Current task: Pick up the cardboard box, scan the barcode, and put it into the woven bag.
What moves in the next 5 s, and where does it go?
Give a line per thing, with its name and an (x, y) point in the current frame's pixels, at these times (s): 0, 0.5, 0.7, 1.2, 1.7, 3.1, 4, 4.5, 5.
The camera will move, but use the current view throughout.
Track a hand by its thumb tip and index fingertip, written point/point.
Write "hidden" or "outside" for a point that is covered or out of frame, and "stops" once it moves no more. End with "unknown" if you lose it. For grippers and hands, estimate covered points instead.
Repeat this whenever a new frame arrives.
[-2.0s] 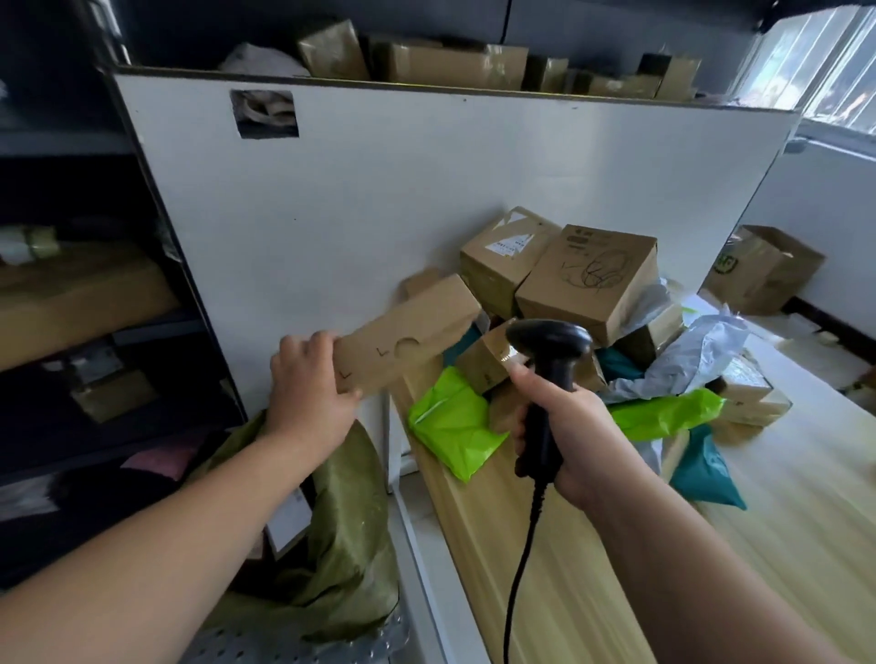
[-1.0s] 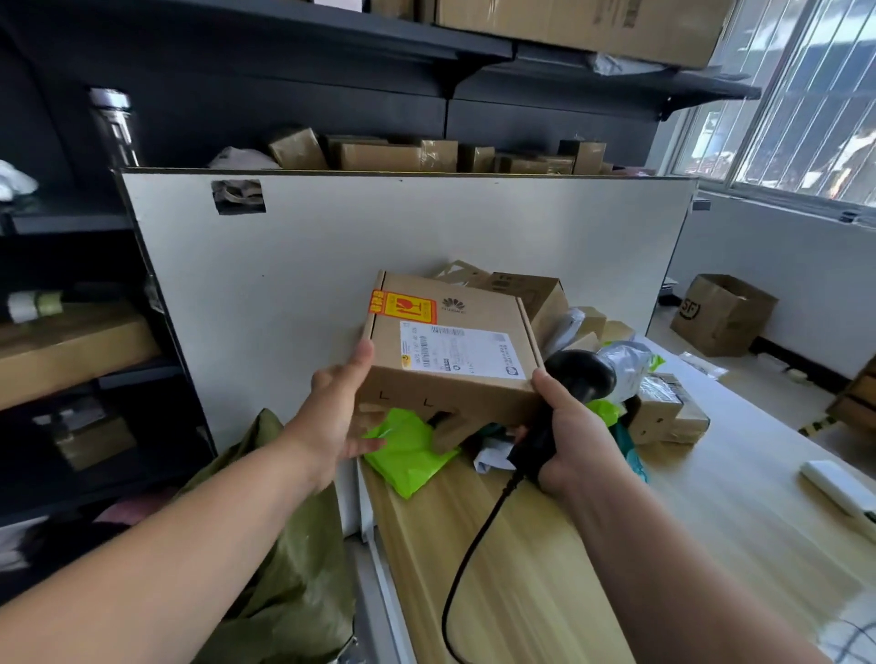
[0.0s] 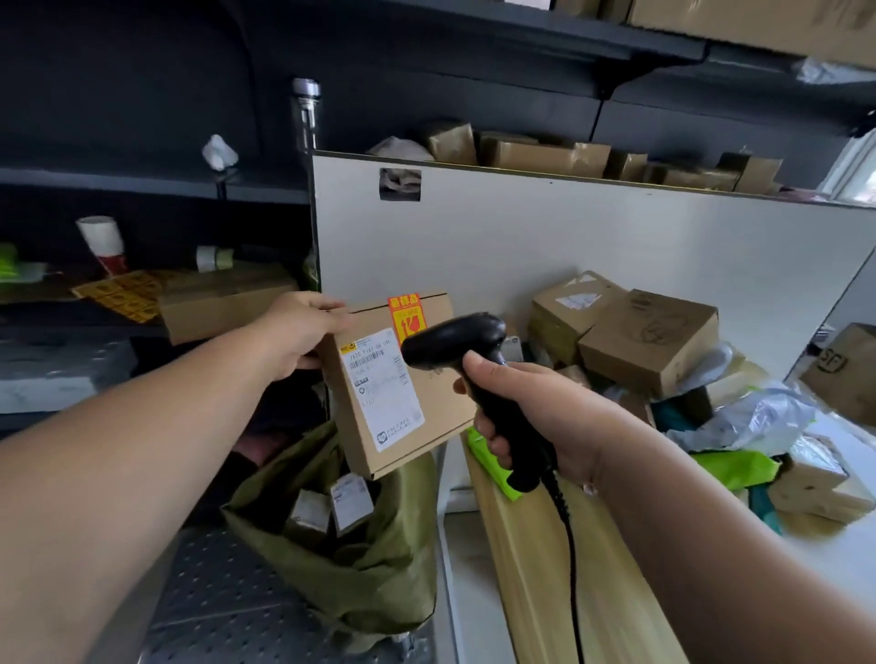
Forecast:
black barcode scanner: (486, 381) (397, 348) (385, 352) (384, 391) (389, 418) (670, 385) (724, 384) (784, 361) (758, 372)
flat Huawei cardboard box: (397, 381) (338, 384) (334, 388) (288, 434) (335, 462) hidden hidden hidden hidden
left hand: (355, 316)/(350, 303) (305, 327)/(306, 313) (302, 332)/(303, 320) (273, 380)/(264, 380) (309, 432)/(303, 432) (584, 346)/(560, 337) (646, 344)/(636, 361) (612, 361)/(598, 317) (579, 362)/(595, 291)
right hand: (459, 357)/(455, 392) (374, 327)/(387, 374) (359, 331)/(370, 374) (361, 370)/(368, 411) (371, 398)/(377, 436) (658, 363)/(646, 391) (719, 360)/(696, 389) (750, 347)/(752, 356) (720, 354)/(732, 359)

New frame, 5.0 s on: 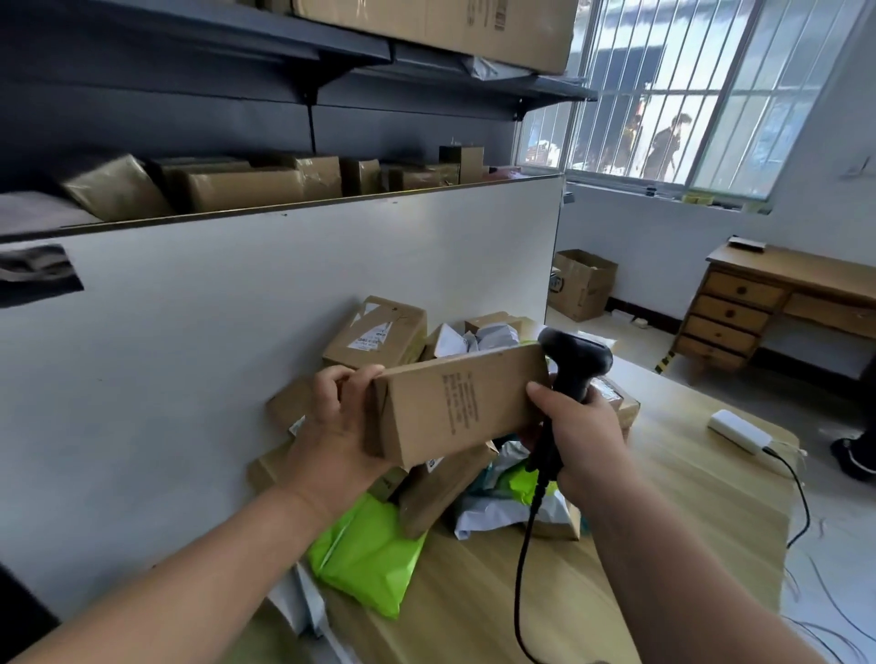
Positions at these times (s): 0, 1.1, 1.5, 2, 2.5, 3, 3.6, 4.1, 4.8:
black barcode scanner: (568, 387) (546, 390) (544, 400) (529, 398) (428, 421) (328, 461) (172, 589) (179, 645) (276, 598)
cardboard box with headset drawing: (463, 401) (435, 425) (429, 492) (397, 402) (315, 406) (223, 447) outside outside outside
left hand: (402, 455)/(385, 367) (425, 397)/(362, 350) (438, 404)/(438, 403) (377, 438)/(362, 349) (291, 460)/(258, 368) (206, 501)/(154, 403) outside outside outside/(93, 656)
right hand: (531, 382)/(541, 379) (502, 407)/(515, 393) (520, 424)/(508, 409) (503, 382)/(498, 408) (390, 394)/(404, 443) (283, 431)/(305, 485) (116, 567)/(159, 605) (133, 630)/(172, 660) (234, 581)/(268, 604)

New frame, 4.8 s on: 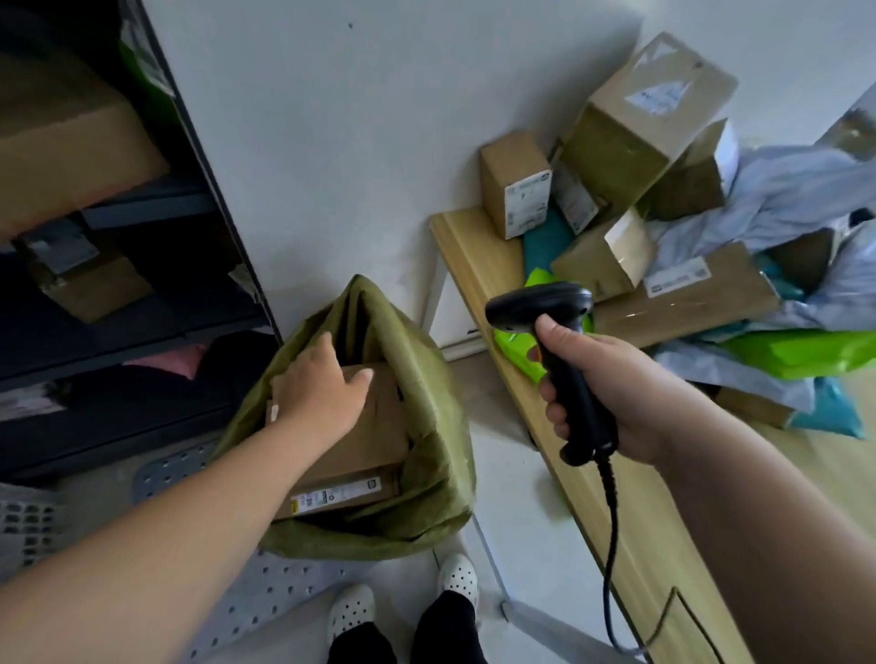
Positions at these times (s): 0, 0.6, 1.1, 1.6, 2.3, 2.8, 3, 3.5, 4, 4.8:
black barcode scanner: (561, 356) (780, 271) (771, 282) (788, 284) (833, 294) outside outside outside outside outside
cardboard box with headset drawing: (353, 427) hidden hidden hidden (330, 431) stops
small taped cardboard box: (605, 256) (605, 256) (623, 249) (623, 251) (647, 248) (724, 255) (714, 283) (579, 239) (517, 251) (354, 272)
left hand: (364, 363)/(324, 329) (635, 242)/(598, 177) (630, 293)/(611, 222) (640, 248)/(614, 201) (600, 208)/(626, 250) (663, 265)/(674, 277) (776, 297)/(687, 313) (612, 301)/(590, 264) (567, 317)/(516, 271) (388, 334)/(331, 294)
right hand: (534, 320)/(531, 356) (762, 233)/(746, 271) (763, 248)/(745, 280) (782, 243)/(755, 279) (774, 276)/(800, 292) (779, 308)/(837, 271) (770, 348)/(830, 297) outside outside (814, 229)/(767, 371)

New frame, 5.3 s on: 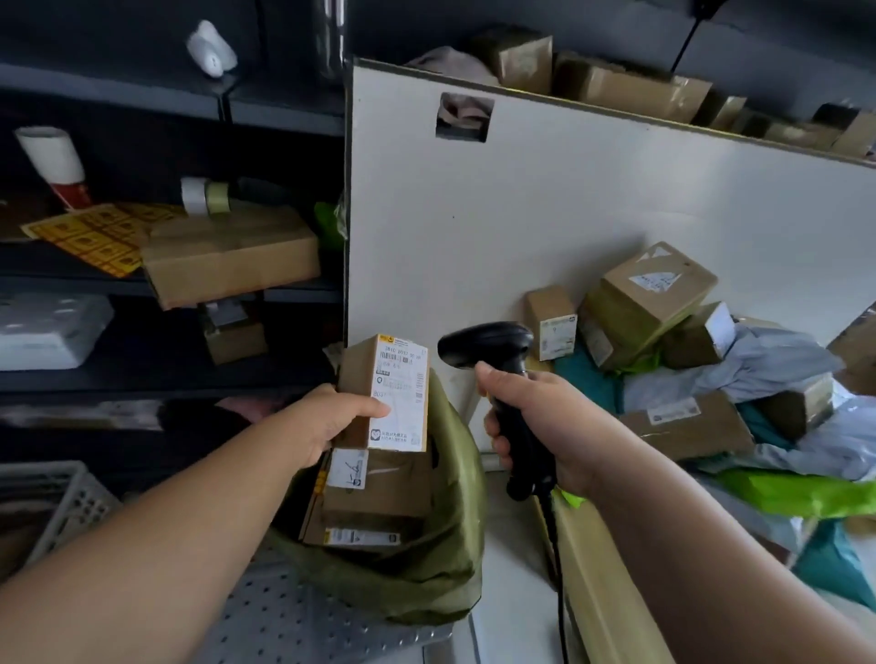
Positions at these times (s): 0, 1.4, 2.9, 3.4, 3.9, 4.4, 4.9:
black barcode scanner: (508, 390) (380, 447) (412, 431) (445, 425) (581, 387) (627, 366) (629, 378)
small taped cardboard box: (383, 393) (389, 469) stops
olive green woven bag: (383, 520) (432, 508) (370, 499) (374, 501) (366, 511) stops
left hand: (387, 415)/(369, 400) (275, 501)/(260, 510) (250, 427)/(242, 448) (285, 421)/(268, 401) (485, 345)/(469, 303) (569, 324)/(556, 279) (563, 338)/(557, 299)
right hand: (471, 367)/(488, 395) (362, 450)/(368, 455) (387, 427)/(396, 436) (423, 422)/(435, 435) (560, 372)/(565, 388) (610, 353)/(613, 369) (614, 365)/(617, 379)

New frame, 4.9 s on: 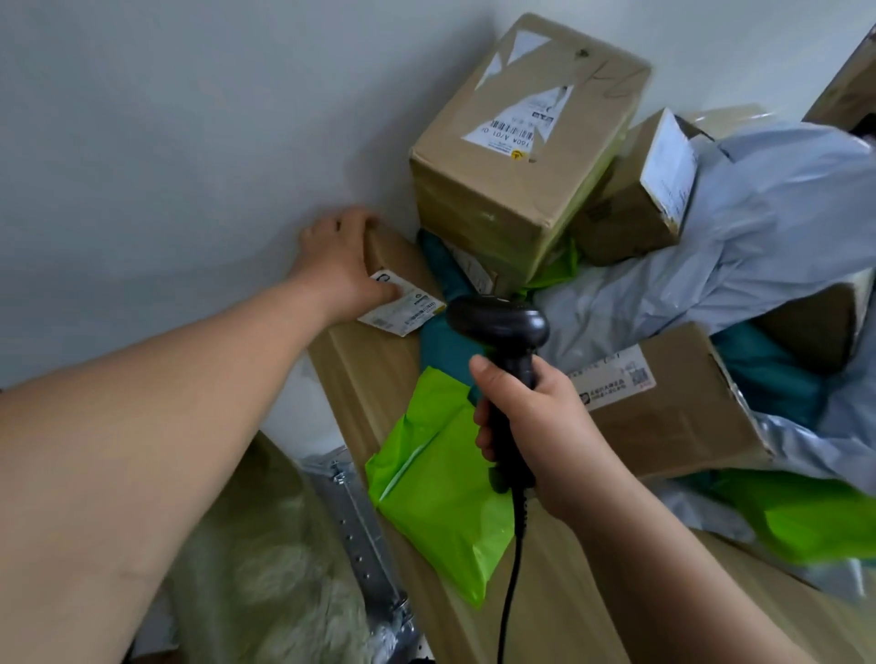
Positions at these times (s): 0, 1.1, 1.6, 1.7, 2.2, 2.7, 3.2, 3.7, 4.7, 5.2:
black barcode scanner: (505, 372) hidden hidden hidden hidden hidden hidden outside outside outside
small cardboard box marked 6: (394, 281) (91, 607) outside outside outside outside outside (113, 663) hidden hidden
long flat cardboard box: (664, 404) (664, 404) (664, 404) (664, 404) (664, 404) (664, 404) (664, 404) (664, 404) (664, 404) (589, 391)
left hand: (400, 290)/(371, 217) outside outside outside outside outside outside outside (454, 637)/(376, 454) (553, 447)/(506, 458)

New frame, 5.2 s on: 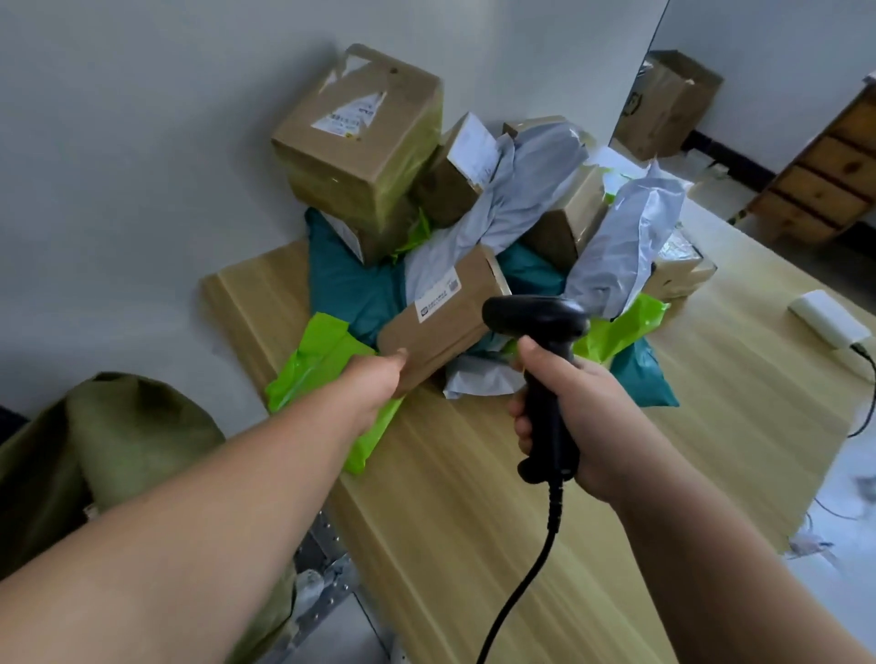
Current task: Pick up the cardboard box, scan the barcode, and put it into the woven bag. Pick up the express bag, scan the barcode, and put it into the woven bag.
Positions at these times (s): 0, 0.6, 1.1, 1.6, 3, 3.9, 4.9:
black barcode scanner: (546, 370) (527, 374) (482, 352) (498, 373) outside outside (397, 327)
long flat cardboard box: (442, 318) (439, 312) (333, 310) (245, 378) outside outside hidden
left hand: (402, 343)/(377, 367) (404, 351)/(394, 357) (263, 378)/(233, 343) outside outside outside (303, 356)/(259, 319)
right hand: (514, 339)/(513, 367) (497, 345)/(492, 371) (431, 328)/(450, 353) (434, 310)/(449, 316) outside outside (357, 325)/(379, 336)

